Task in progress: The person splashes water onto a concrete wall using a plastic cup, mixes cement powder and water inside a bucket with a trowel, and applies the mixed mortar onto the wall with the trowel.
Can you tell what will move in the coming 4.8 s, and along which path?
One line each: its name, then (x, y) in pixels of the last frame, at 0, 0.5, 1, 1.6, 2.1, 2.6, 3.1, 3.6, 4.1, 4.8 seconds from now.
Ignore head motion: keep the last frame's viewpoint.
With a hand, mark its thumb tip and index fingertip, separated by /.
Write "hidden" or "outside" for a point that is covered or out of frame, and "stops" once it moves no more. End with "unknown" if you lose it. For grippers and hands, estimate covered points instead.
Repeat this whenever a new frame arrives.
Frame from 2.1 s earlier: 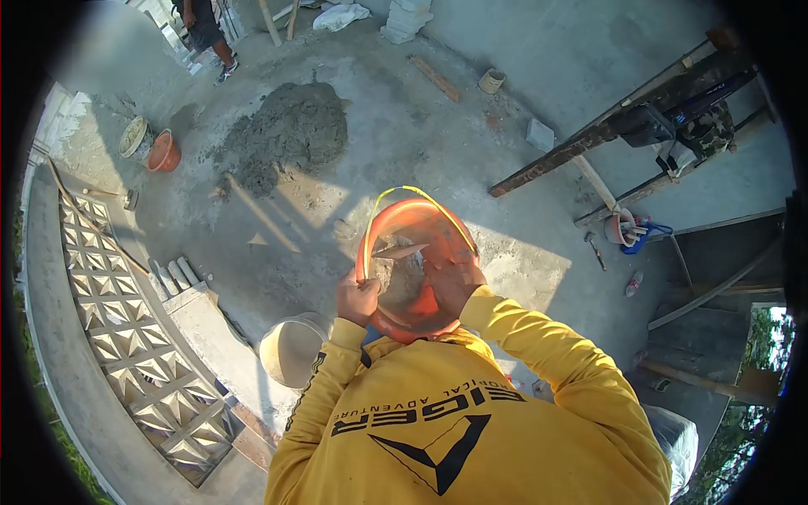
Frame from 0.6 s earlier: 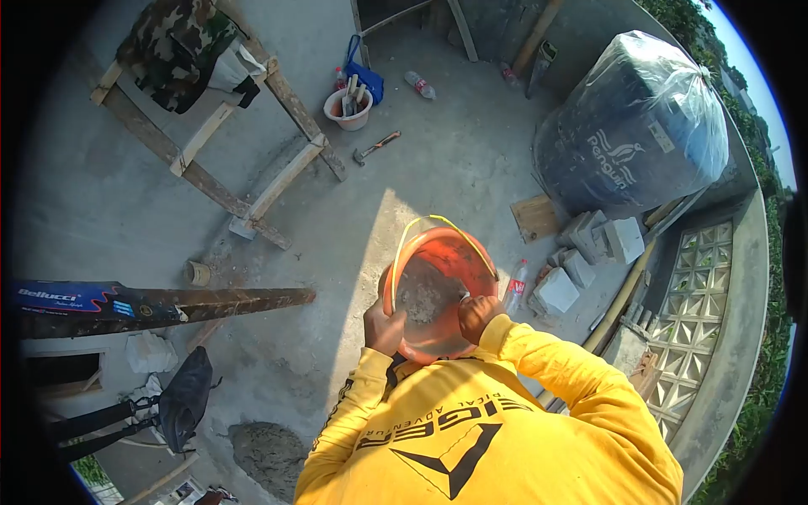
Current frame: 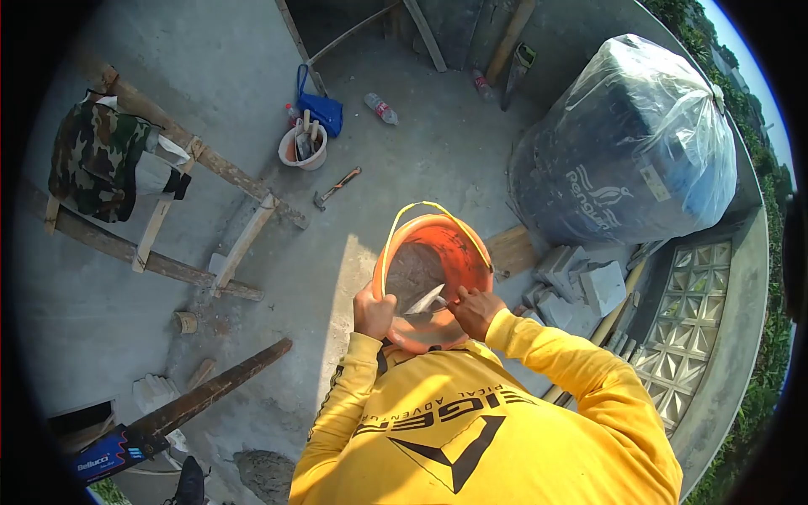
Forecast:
orange bucket with yellow handle: (433, 280) (448, 141) (431, 62) (428, 1) outside outside outside outside outside (193, 31)
metal trowel with wooden handle: (432, 299) (450, 155) (436, 67) (432, 3) outside outside outside outside outside (193, 31)
left hand: (387, 297)/(386, 293) (414, 128)/(416, 127) (399, 48)/(401, 50) outside outside outside outside outside outside (186, 31)/(185, 32)
right hand: (460, 314)/(459, 309) (468, 175)/(468, 171) (448, 76)/(450, 77) (450, 2)/(445, 4) outside outside outside outside outside (200, 23)/(201, 27)

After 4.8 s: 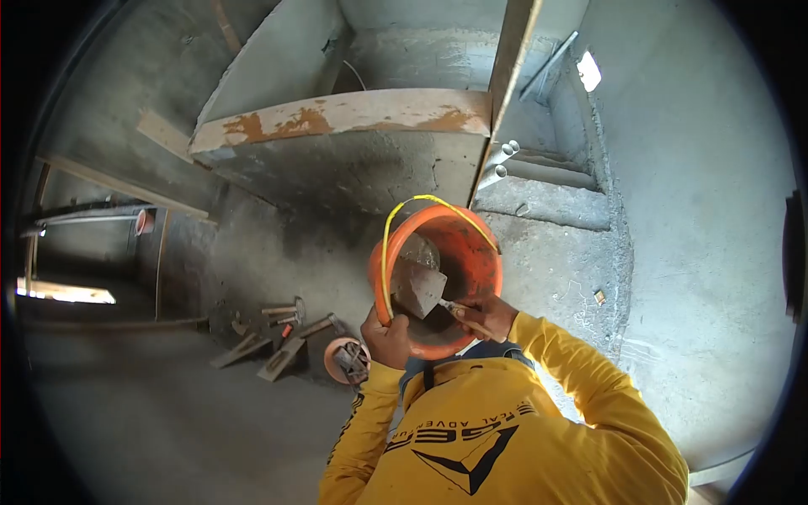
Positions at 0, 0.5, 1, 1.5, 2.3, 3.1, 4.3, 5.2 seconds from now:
orange bucket with yellow handle: (437, 280) (397, 224) (379, 226) (404, 272) (414, 286) stops
metal trowel with wooden handle: (429, 294) (396, 231) (379, 229) (402, 291) (421, 252) (439, 202) (449, 214) (425, 222)
left hand: (402, 318)/(400, 311) (347, 233)/(348, 228) (343, 206)/(352, 198) (385, 252)/(387, 249) (356, 236)/(366, 224) (344, 231)/(349, 220) stops
right hand: (460, 316)/(453, 318) (407, 257)/(410, 262) (368, 251)/(367, 261) (384, 296)/(388, 296) (401, 254)/(407, 256) (417, 210)/(429, 214) (431, 225)/(441, 227) (410, 227)/(419, 229)

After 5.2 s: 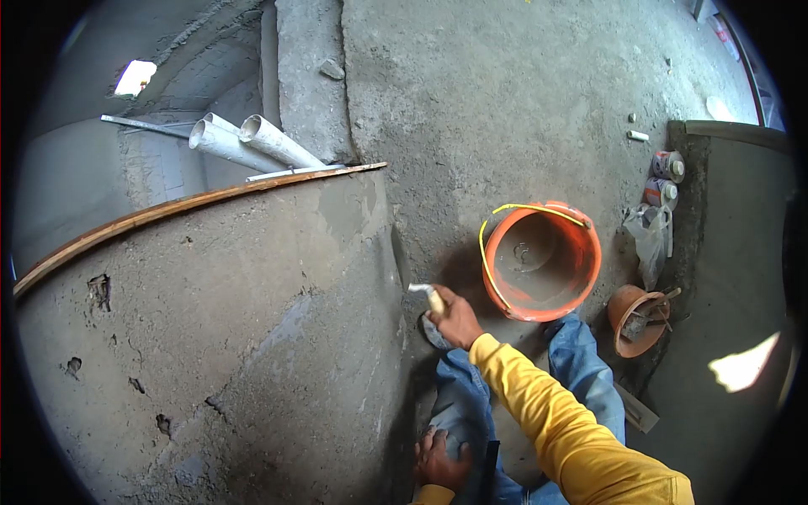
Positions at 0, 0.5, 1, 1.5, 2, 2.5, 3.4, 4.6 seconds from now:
orange bucket with yellow handle: (542, 261) (542, 261) (542, 261) (542, 261) (543, 259) (576, 256) (604, 237) (531, 271)
metal trowel with wooden handle: (408, 275) (385, 214) (367, 236) (398, 294) (570, 254) (564, 261) (571, 267) (543, 282)
left hand: (467, 446)/(445, 432) (467, 446)/(445, 433) (470, 444)/(447, 429) (465, 442)/(447, 431) (500, 278)/(491, 266) (555, 278)/(548, 266) (566, 291)/(564, 235) (480, 302)/(477, 280)
right hand: (429, 308)/(429, 285) (407, 261)/(407, 236) (395, 283)/(398, 248) (438, 330)/(437, 302) (607, 277)/(603, 254) (584, 284)/(584, 266) (594, 294)/(594, 275) (578, 310)/(568, 292)

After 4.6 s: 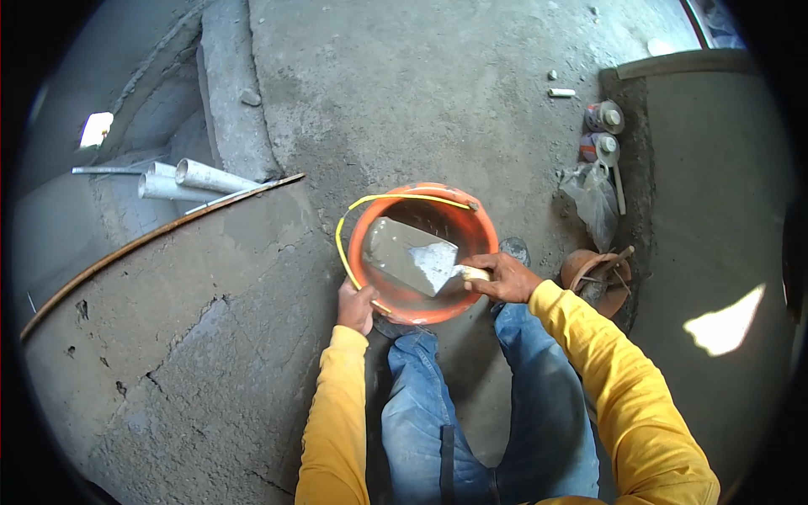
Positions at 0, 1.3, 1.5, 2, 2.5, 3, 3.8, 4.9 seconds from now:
orange bucket with yellow handle: (423, 252) (420, 258) (420, 258) (420, 258) (420, 258) (420, 258) (420, 258) (419, 274)
metal trowel with wooden handle: (427, 263) (191, 387) (192, 318) (180, 350) (229, 285) (155, 398) (388, 347) (396, 281)
left hand: (378, 290)/(375, 269) (412, 431)/(395, 413) (409, 433)/(390, 419) (409, 431)/(392, 416) (405, 433)/(388, 420) (414, 430)/(397, 416) (407, 394)/(391, 387) (362, 310)/(364, 303)
right hand: (470, 287)/(461, 269) (257, 440)/(228, 398) (248, 375)/(231, 330) (246, 402)/(213, 363) (262, 326)/(254, 288) (220, 433)/(175, 403) (434, 381)/(431, 341) (412, 345)/(420, 321)

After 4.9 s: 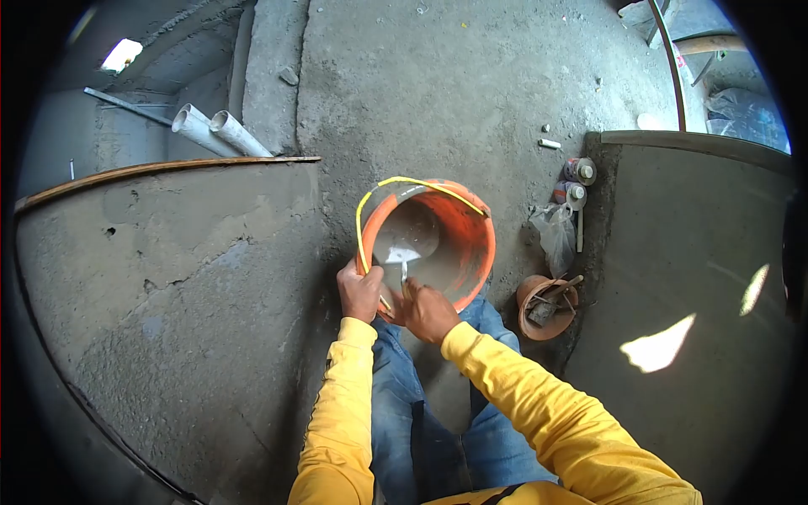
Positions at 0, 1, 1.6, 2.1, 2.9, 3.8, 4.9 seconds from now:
orange bucket with yellow handle: (425, 247) (412, 257) (386, 273) (405, 316) (446, 403) outside (350, 480)
metal trowel with wooden handle: (403, 252) (430, 257) (402, 299) (548, 217) (683, 373) hidden (472, 500)
left hand: (374, 269)/(374, 265) (366, 307)/(362, 306) (319, 328)/(313, 310) (321, 359)/(305, 323) (433, 449)/(421, 433) (237, 456)/(249, 466) (346, 501)/(351, 499)
right hand: (406, 303)/(413, 288) (472, 286)/(478, 269) (473, 324)/(479, 305) (519, 302)/(520, 283) (655, 400)/(628, 372) unknown

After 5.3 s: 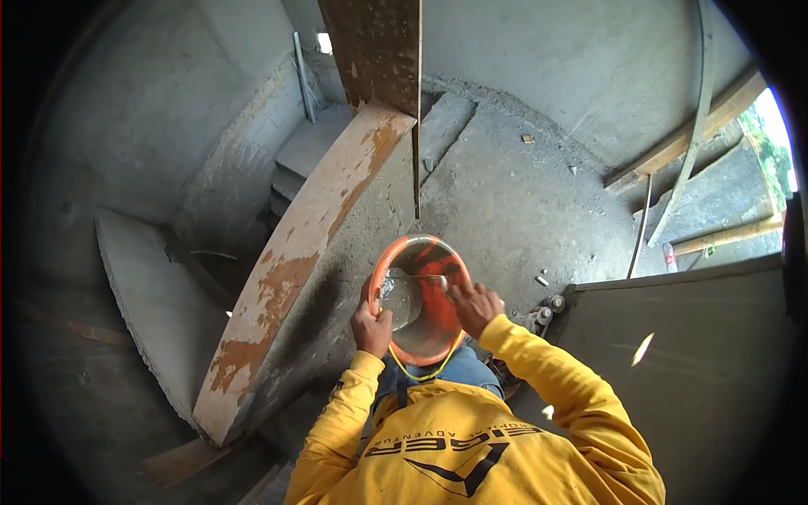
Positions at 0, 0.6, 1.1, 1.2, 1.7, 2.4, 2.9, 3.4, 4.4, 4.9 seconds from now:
orange bucket with yellow handle: (419, 299) (415, 311) (414, 295) (407, 296) (382, 322) (375, 329) (388, 326) (375, 327) (313, 467) outside
metal trowel with wooden handle: (429, 279) (427, 319) (411, 306) (423, 304) (424, 205) (378, 188) (392, 203) (398, 258) (303, 409) (322, 466)
left hand: (383, 310)/(378, 309) (402, 332)/(406, 303) (368, 308)/(366, 299) (362, 310)/(361, 303) (342, 335)/(340, 319) (347, 354)/(340, 342) (365, 351)/(352, 338) (349, 359)/(348, 358) (317, 473)/(292, 468) outside
right hand: (461, 304)/(460, 291) (447, 333)/(449, 329) (438, 340)/(439, 336) (446, 340)/(446, 338) (417, 241)/(424, 238) (388, 208)/(383, 218) (396, 214)/(388, 223) (440, 282)/(430, 270) (334, 409)/(314, 405) (327, 467)/(323, 464)

